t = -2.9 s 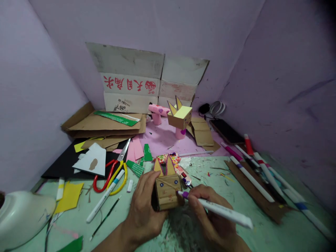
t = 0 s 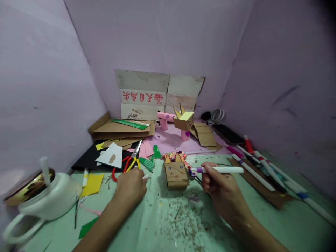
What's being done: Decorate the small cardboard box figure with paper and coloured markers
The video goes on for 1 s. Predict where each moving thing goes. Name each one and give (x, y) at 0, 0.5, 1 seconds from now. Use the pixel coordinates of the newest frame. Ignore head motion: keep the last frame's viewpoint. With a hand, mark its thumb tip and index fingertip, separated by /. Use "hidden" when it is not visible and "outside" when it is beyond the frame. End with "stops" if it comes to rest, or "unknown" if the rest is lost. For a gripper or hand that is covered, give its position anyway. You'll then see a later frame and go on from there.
white marker with purple band: (217, 170) (207, 181) (212, 173)
small white marker cap: (146, 176) (172, 190) (175, 197)
left hand: (146, 177)/(144, 185) (169, 191)/(173, 196) (172, 197)/(175, 202)
right hand: (206, 164)/(203, 168) (200, 178)/(193, 181) (204, 168)/(201, 176)

